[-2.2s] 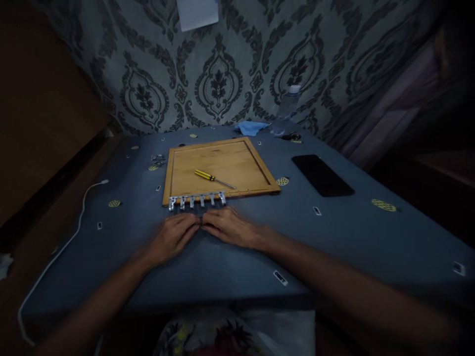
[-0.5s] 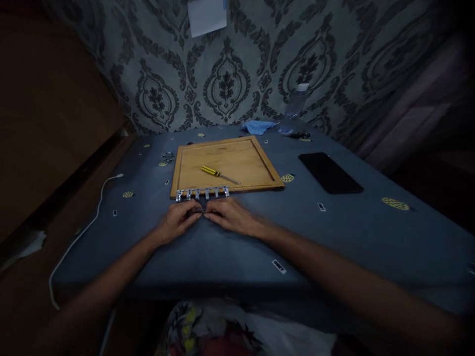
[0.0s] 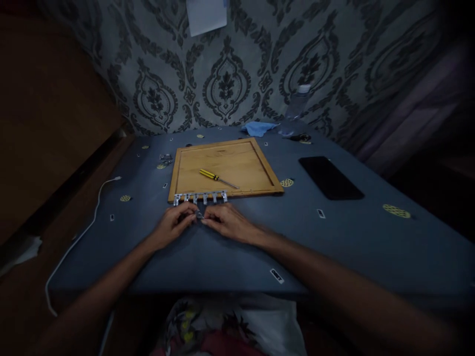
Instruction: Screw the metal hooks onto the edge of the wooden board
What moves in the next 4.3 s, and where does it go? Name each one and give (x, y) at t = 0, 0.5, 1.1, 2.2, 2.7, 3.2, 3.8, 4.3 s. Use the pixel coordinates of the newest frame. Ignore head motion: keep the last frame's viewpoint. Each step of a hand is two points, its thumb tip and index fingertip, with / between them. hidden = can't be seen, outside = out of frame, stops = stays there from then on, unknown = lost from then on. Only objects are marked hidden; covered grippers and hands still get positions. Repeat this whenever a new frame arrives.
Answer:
silver metal hook: (200, 216) (199, 212) (199, 213) (202, 227) (215, 201) (226, 196) (236, 191) (237, 192)
left hand: (198, 214)/(198, 215) (196, 207)/(194, 212) (192, 209)/(194, 213) (199, 220)/(203, 227) (199, 197)/(202, 198) (234, 208)/(228, 194) (237, 209)/(233, 194) (236, 206)/(233, 193)
right hand: (204, 221)/(207, 225) (203, 221)/(205, 223) (200, 209)/(209, 210) (201, 229)/(210, 235) (213, 205)/(220, 211) unknown

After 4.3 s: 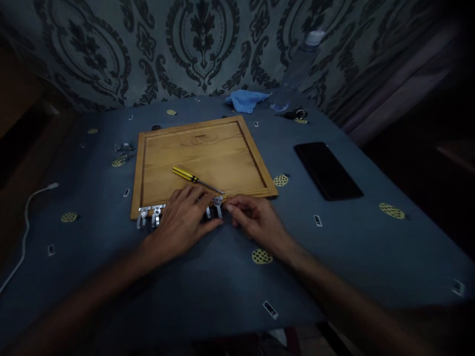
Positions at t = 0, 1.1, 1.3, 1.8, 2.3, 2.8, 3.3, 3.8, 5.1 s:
right hand: (221, 206)/(223, 213) (215, 204)/(224, 212) (212, 206)/(221, 212) (208, 206)/(219, 215) (221, 193)/(219, 191) (227, 192)/(222, 192) (216, 210)/(220, 217) (211, 213)/(221, 215) (214, 209)/(224, 216)

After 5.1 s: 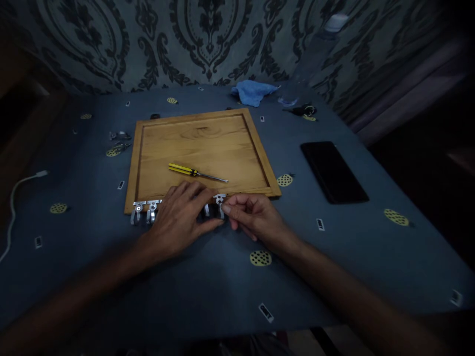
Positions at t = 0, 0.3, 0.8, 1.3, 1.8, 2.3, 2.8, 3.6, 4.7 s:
left hand: (220, 216)/(216, 198) (219, 214)/(214, 197) (213, 212)/(210, 198) (216, 214)/(212, 199) (217, 214)/(214, 197) (219, 214)/(214, 196) (217, 215)/(213, 196) (216, 214)/(210, 200) (216, 213)/(207, 201)
right hand: (214, 208)/(224, 215) (216, 207)/(221, 215) (231, 202)/(222, 201) (226, 207)/(216, 200) (228, 207)/(216, 196) (228, 209)/(214, 198) stops

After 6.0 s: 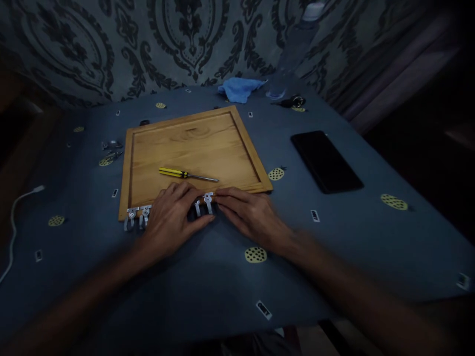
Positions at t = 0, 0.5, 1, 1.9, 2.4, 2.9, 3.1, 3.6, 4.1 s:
right hand: (220, 204)/(208, 200) (219, 206)/(208, 202) (223, 208)/(207, 201) (226, 211)/(208, 204) (228, 213)/(213, 210) stops

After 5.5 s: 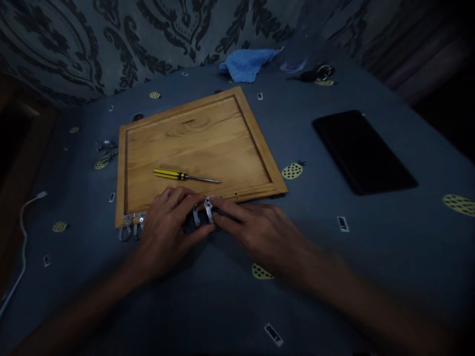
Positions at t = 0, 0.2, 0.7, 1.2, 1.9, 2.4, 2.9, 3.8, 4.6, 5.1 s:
left hand: (211, 219)/(208, 201) (211, 219)/(208, 201) (187, 199)/(186, 183) (166, 186)/(175, 182) (115, 176)/(126, 172) (98, 177)/(102, 166) (87, 176)/(97, 169) (103, 160)/(112, 156) (97, 167)/(108, 165) (104, 166)/(111, 167)
right hand: (230, 222)/(210, 217) (231, 222)/(211, 217) (229, 220)/(208, 217) (228, 218)/(207, 217) (226, 214)/(206, 213) stops

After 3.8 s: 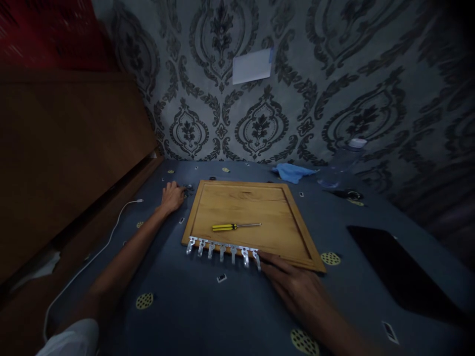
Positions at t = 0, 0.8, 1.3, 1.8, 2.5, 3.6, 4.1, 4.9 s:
silver metal hook: hidden hidden hidden hidden (184, 195) (178, 206) stops
small screw: hidden hidden hidden hidden hidden (181, 218) (179, 221) (231, 239)
left hand: (183, 193)/(187, 192) (180, 196)/(184, 197) (183, 197)/(185, 199) (184, 197)/(186, 200) (181, 200)/(185, 202) (182, 218)/(181, 218) (177, 221)/(176, 221) (231, 236)/(228, 238)

